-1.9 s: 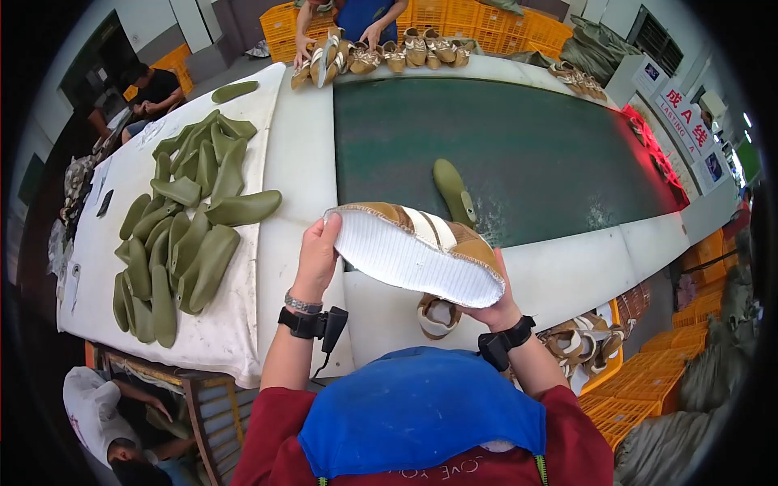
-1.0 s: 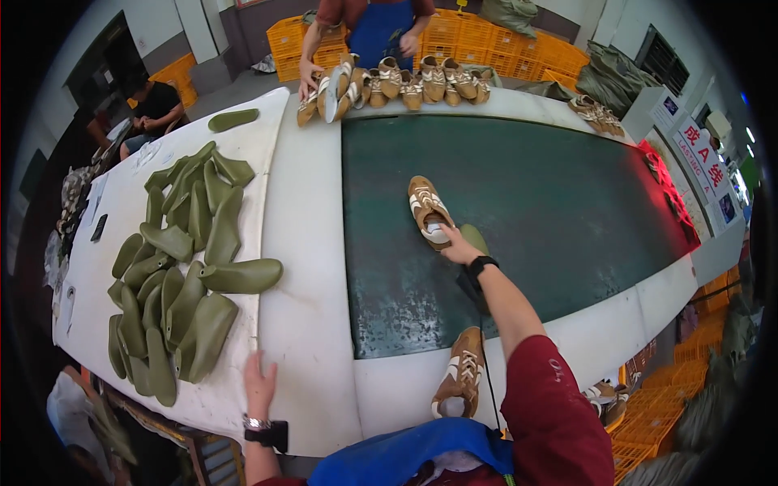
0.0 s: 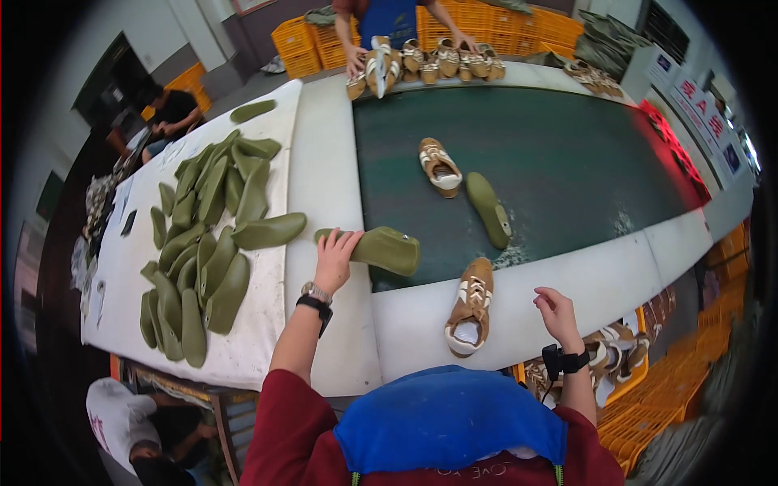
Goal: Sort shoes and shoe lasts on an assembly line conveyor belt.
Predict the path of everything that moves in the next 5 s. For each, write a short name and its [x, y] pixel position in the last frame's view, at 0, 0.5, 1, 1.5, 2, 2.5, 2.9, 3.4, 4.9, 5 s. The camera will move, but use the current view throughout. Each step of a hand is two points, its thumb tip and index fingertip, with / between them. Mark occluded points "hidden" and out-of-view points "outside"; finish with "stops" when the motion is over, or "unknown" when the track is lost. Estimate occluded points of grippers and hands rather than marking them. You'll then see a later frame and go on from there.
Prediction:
brown sneaker with white stripes: [470, 306] [470, 306] [470, 302] [481, 291] [481, 303] [497, 322] [496, 315] [491, 319] [468, 291] [445, 289]
green plastic shoe last: [374, 249] [409, 225] [390, 233] [454, 252] stops
left hand: [344, 259]/[356, 232] [411, 247]/[409, 222] [398, 252]/[385, 225] [463, 297]/[466, 285] [461, 299]/[459, 291] [466, 308]/[470, 298] [476, 323]/[496, 313] [462, 332]/[475, 330] [435, 300]/[442, 288] [417, 296]/[424, 284]
right hand: [539, 300]/[536, 292] [541, 349]/[541, 341] [476, 320]/[474, 293] [488, 312]/[491, 282] [478, 312]/[483, 298] [484, 333]/[484, 338] [501, 323]/[514, 305] [510, 317]/[524, 297] [471, 294]/[480, 263] [445, 304]/[447, 270]

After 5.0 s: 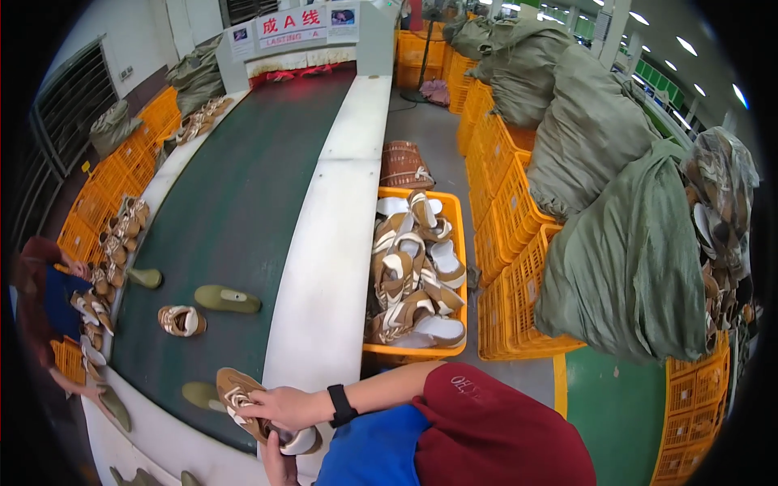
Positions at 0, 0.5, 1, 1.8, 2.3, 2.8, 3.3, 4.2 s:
brown sneaker with white stripes: [265, 412] [263, 479] [256, 481] [202, 418] [195, 396] stops
left hand: [267, 434]/[263, 419] outside/[263, 482] outside [213, 429]/[200, 439] outside outside outside outside
right hand: [277, 418]/[245, 407] [453, 402]/[452, 400] [435, 444]/[436, 442] [444, 386]/[440, 385] [476, 357]/[471, 357] [492, 323]/[490, 326] [411, 375]/[405, 374] [355, 342]/[337, 334]

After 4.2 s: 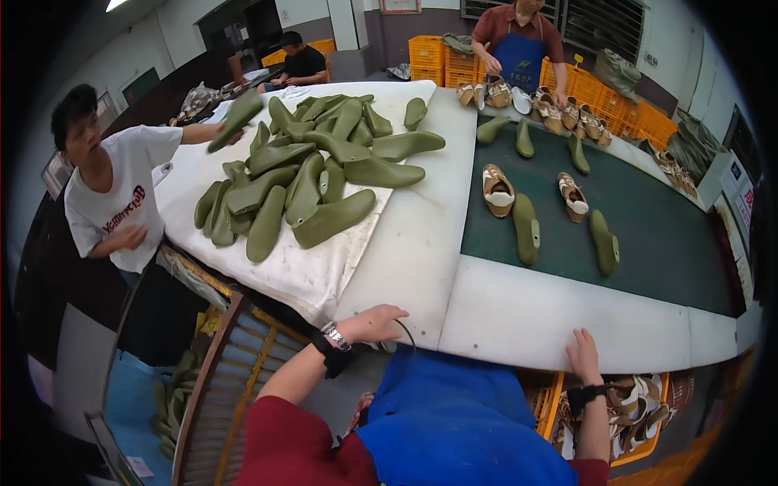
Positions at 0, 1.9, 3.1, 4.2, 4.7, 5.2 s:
green plastic shoe last: [334, 219] [478, 269] [453, 250] stops
brown sneaker with white stripes: hidden [599, 399] [537, 294] [538, 298] [560, 289] [585, 278]
brown sneaker with white stripes: hidden hidden [621, 383] [605, 370] [546, 290] [550, 295]
left hand: [395, 328]/[400, 305] [461, 273]/[463, 252] [504, 290]/[515, 280] [505, 296]/[517, 273] [531, 283]/[538, 257] [536, 291]/[541, 273]
right hand: [567, 349]/[574, 331] [610, 418]/[613, 411] [526, 313]/[532, 307] [607, 387]/[609, 372] [566, 303]/[575, 287] [562, 301]/[577, 272]

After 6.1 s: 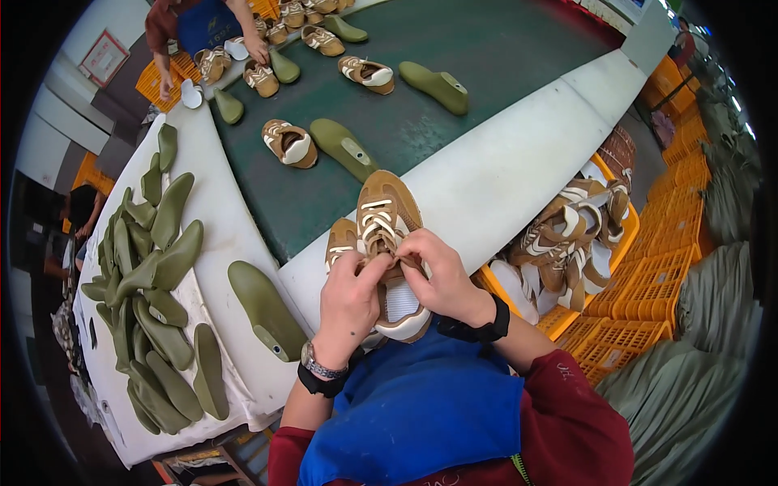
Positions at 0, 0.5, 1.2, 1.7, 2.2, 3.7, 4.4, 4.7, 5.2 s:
brown sneaker with white stripes: [391, 253] [430, 231] [436, 222] stops
brown sneaker with white stripes: hidden hidden [589, 212] [311, 293] [320, 305] [332, 315] [327, 350] [310, 369] [305, 371]
left hand: [374, 277]/[387, 260] [338, 302]/[327, 269] [270, 324]/[254, 305] [292, 345]/[260, 284] [307, 343]/[276, 301] [325, 320]/[319, 302] [317, 323]/[297, 308] [303, 330]/[280, 315] [309, 338]/[287, 321]
right hand: [409, 264]/[401, 250] [448, 236]/[442, 211] [618, 238]/[620, 231] [344, 341]/[368, 316] [326, 362]/[320, 339] [360, 305]/[338, 295] [348, 305]/[347, 296] [353, 313]/[353, 309] [357, 320]/[353, 310]

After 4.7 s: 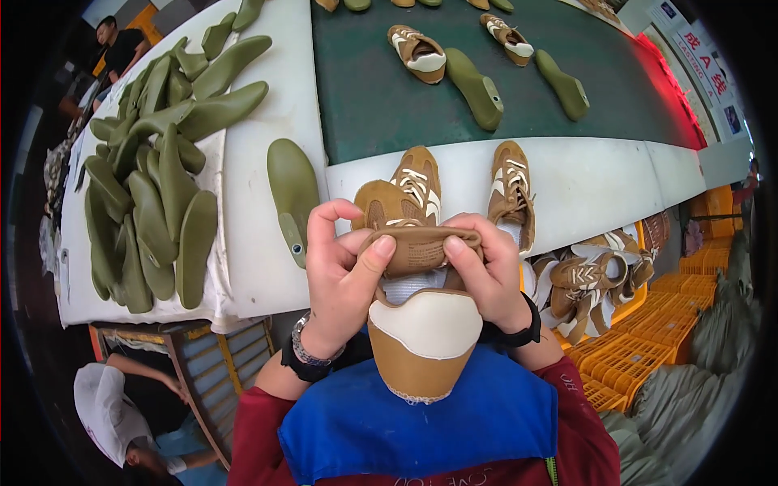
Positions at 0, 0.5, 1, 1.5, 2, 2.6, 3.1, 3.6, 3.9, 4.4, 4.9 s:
green plastic shoe last: [293, 198] [293, 198] [293, 198] [293, 198] [293, 198] [293, 198] [293, 198] [293, 198] [293, 198] [318, 172] [391, 91]
brown sneaker with white stripes: [411, 286] [413, 288] [412, 286] [420, 285] [458, 278] [515, 273] [517, 274] [476, 209] [576, 184] [574, 198] [574, 198]
left hand: [383, 237]/[354, 209] [387, 248]/[362, 219] [390, 246]/[367, 217] unknown
right hand: [444, 242]/[439, 238] [451, 250]/[441, 239] [451, 244]/[440, 235] [455, 241]/[444, 231] [471, 245]/[471, 246] [522, 243]/[516, 250] [527, 245]/[521, 252] [517, 224]/[509, 182] [597, 204]/[600, 165] [353, 210]/[343, 171] [409, 105]/[398, 95]

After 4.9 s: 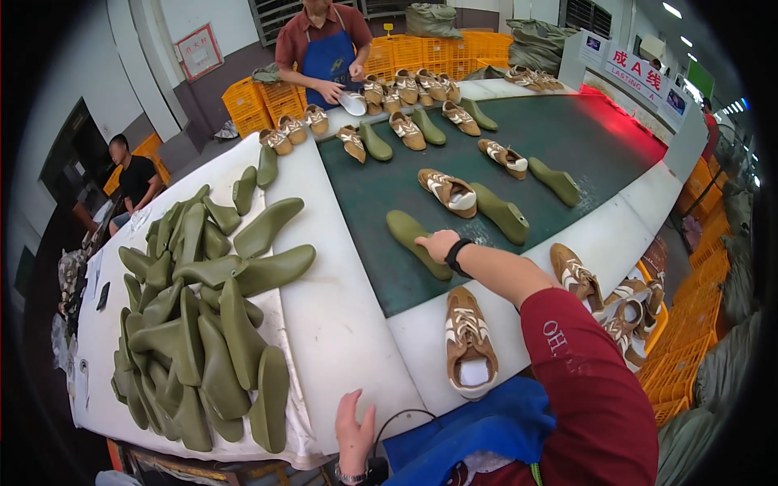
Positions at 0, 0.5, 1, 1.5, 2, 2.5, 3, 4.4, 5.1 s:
green plastic shoe last: [418, 243] [431, 240] [450, 231] stops
brown sneaker with white stripes: [469, 343] [469, 343] [469, 343] [470, 337] [412, 207] [393, 202] [417, 200] stops
brown sneaker with white stripes: [534, 295] [534, 295] [534, 295] [534, 295] [534, 295] [534, 295] [536, 301] [455, 344] [505, 328]
green plastic shoe last: [270, 399] [271, 389] [271, 389] [320, 380] [379, 354] [383, 357] [388, 352] [416, 316] [418, 344]
left hand: [374, 408]/[361, 392] [292, 409]/[258, 391] [295, 427]/[255, 411] [323, 407]/[297, 386] [393, 395]/[368, 373] [402, 401]/[371, 379] [405, 391]/[372, 362] [446, 364]/[424, 334] [434, 368]/[410, 341]
right hand: [432, 250]/[419, 243] [441, 253]/[435, 227] [476, 315]/[467, 306] [472, 399]/[469, 386] [431, 226]/[420, 214] [404, 220]/[400, 205] [539, 343]/[526, 330] [462, 357]/[454, 341] [520, 329]/[510, 314]

